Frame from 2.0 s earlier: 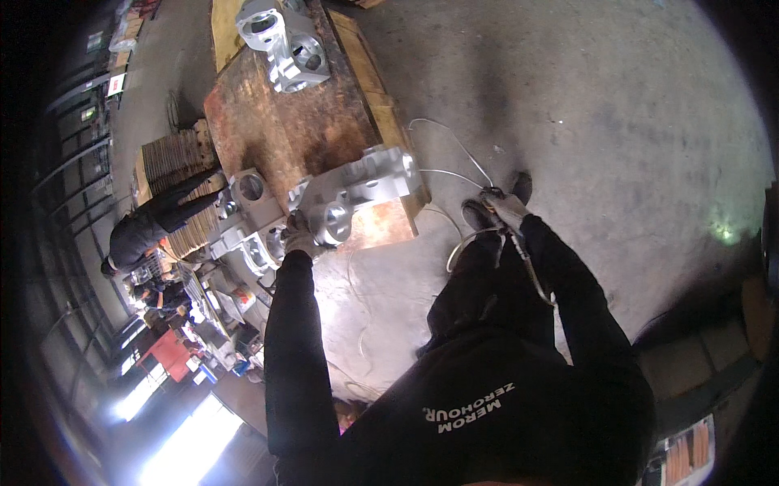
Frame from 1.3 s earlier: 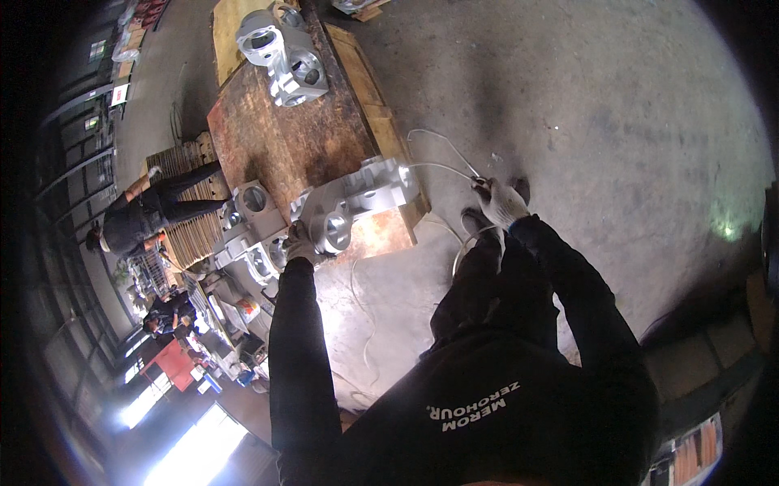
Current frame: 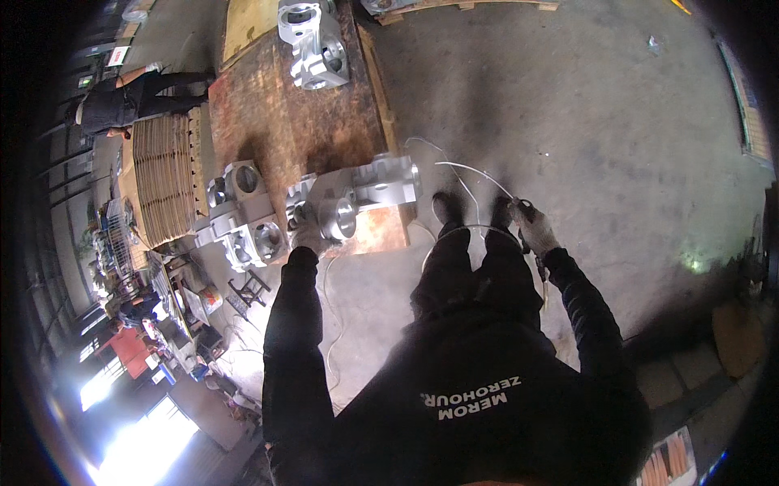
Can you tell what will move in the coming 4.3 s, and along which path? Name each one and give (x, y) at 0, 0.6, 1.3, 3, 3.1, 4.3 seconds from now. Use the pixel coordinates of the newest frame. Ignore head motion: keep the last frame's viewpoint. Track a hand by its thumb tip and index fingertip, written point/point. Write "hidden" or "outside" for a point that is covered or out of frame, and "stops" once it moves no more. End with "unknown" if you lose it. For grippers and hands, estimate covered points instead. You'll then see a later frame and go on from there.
air blow gun with long nozzle and hose: (519, 205) (508, 206) (438, 202) (455, 253) (455, 253) (457, 279)
left hand: (340, 245)/(304, 202) (311, 199)/(311, 200) (325, 191)/(312, 188) (320, 209)/(304, 192) (319, 209)/(305, 192) (322, 208)/(284, 190)
right hand: (509, 215)/(508, 213) (506, 214)/(506, 209) (448, 208)/(452, 205) (449, 264)/(450, 256) (449, 261)/(450, 253) (456, 281)/(457, 279)

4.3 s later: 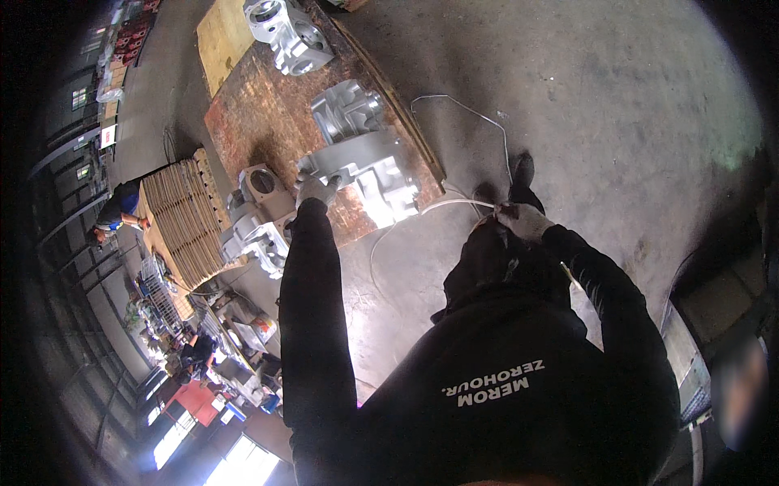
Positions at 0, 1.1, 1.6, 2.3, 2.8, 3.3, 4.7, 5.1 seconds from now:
silver cast metal housing: (359, 153) (355, 158) (354, 159) (357, 154) (359, 151) (354, 154) (345, 154) (359, 135)
air blow gun with long nozzle and hose: (502, 209) (477, 143) (454, 127) (460, 98) (448, 93) (467, 80) (466, 111) (457, 86)
left hand: (339, 177)/(297, 173) (340, 185)/(296, 181) (341, 189)/(299, 187) (341, 186)/(298, 180) (344, 180)/(302, 175) (347, 182)/(308, 184) (319, 178)/(308, 168) (310, 158)/(295, 140)
right hand: (502, 210)/(502, 211) (477, 148)/(480, 147) (449, 128)/(456, 144) (455, 103)/(453, 97) (441, 99)/(444, 95) (460, 84)/(465, 90) (477, 107)/(484, 110) (453, 102)/(458, 106)

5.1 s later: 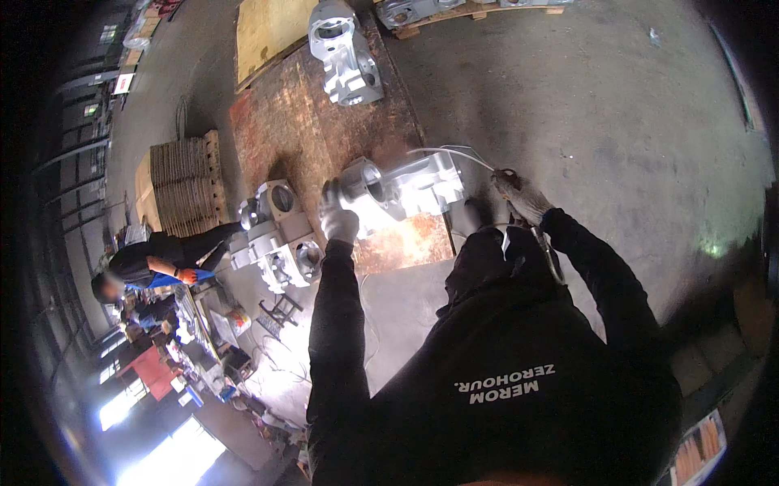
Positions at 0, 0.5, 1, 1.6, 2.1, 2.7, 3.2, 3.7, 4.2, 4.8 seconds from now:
air blow gun with long nozzle and hose: (503, 177) (484, 201) (484, 205) (496, 219) (484, 221) (471, 220) (478, 199) (475, 205) (461, 203) (468, 179)
left hand: (348, 203)/(336, 180) (366, 216)/(340, 178) stops
right hand: (495, 193)/(497, 194) (479, 204)/(484, 216) (478, 210)/(480, 219) (489, 223)/(490, 232) (479, 227)/(490, 240) (468, 224)/(469, 231) (476, 207)/(471, 207) (470, 210)/(472, 223) (456, 208)/(464, 223) (461, 181)/(467, 197)

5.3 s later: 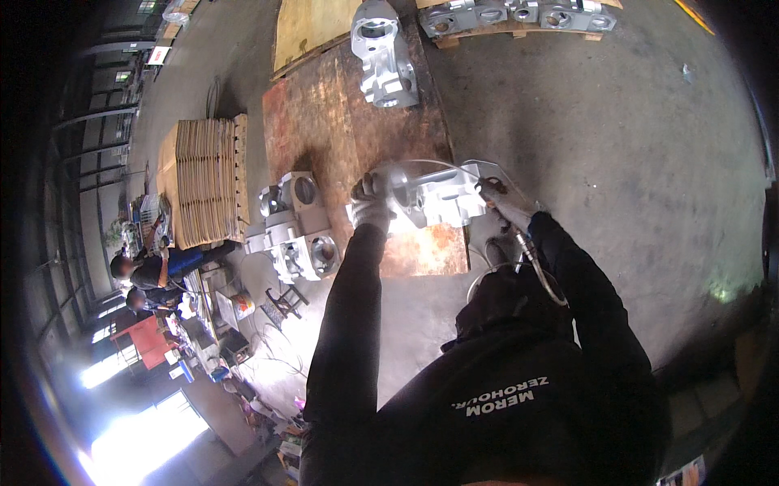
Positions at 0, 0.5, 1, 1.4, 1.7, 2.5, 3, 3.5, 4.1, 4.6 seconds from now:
air blow gun with long nozzle and hose: (488, 186) (499, 207) (493, 204) (506, 199) (509, 205) (537, 224) (556, 206) (505, 189) (494, 197) (513, 205)
right hand: (474, 186)/(479, 200) (492, 208)/(494, 220) (483, 202)/(489, 220) (500, 205)/(502, 202) (509, 218)/(519, 208) (541, 225)/(545, 215) (556, 210)/(560, 201) (501, 208)/(500, 203) (501, 198)/(501, 198) (515, 216)/(515, 211)

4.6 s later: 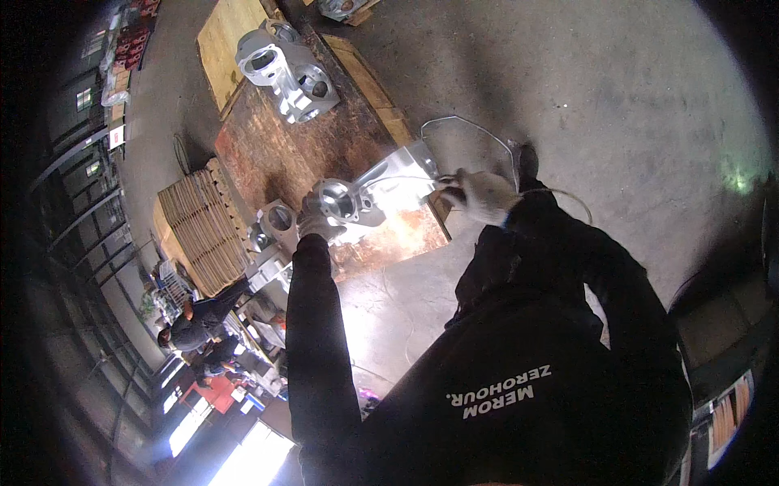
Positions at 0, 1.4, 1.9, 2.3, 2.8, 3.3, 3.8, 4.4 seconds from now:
air blow gun with long nozzle and hose: (447, 182) (491, 149) (516, 165) (509, 157) (511, 162) (508, 151) (497, 153) (513, 158)
right hand: (450, 194)/(453, 186) (489, 168)/(489, 163) (513, 175)/(520, 186) (500, 166)/(512, 180) (506, 166)/(513, 180) (500, 157)/(511, 170) (498, 170)/(498, 162) (510, 171)/(504, 167)

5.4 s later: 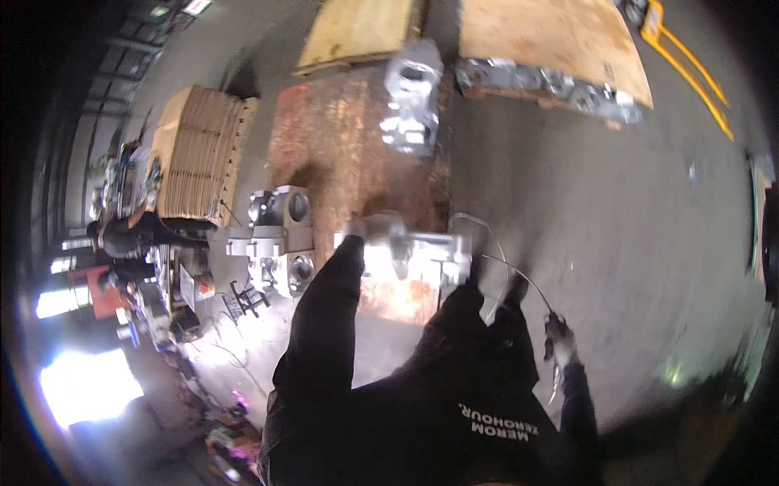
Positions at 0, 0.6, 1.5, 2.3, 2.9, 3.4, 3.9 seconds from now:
silver cast metal housing: (408, 252) (418, 238) (401, 244) (394, 254) stops
air blow gun with long nozzle and hose: (555, 321) (443, 199) (387, 195) (427, 250) (407, 295) (392, 295) (417, 304)
left hand: (369, 205)/(366, 213) (367, 222)/(370, 236) (443, 279)/(434, 275) (443, 384)/(449, 388) (418, 384)/(418, 381) (411, 391)/(413, 391) (411, 379)/(413, 375)
right hand: (559, 322)/(554, 326) (444, 208)/(460, 192) (386, 199)/(389, 182) (421, 258)/(425, 237) (414, 297)/(414, 282) (395, 302)/(403, 293) (417, 305)/(421, 298)

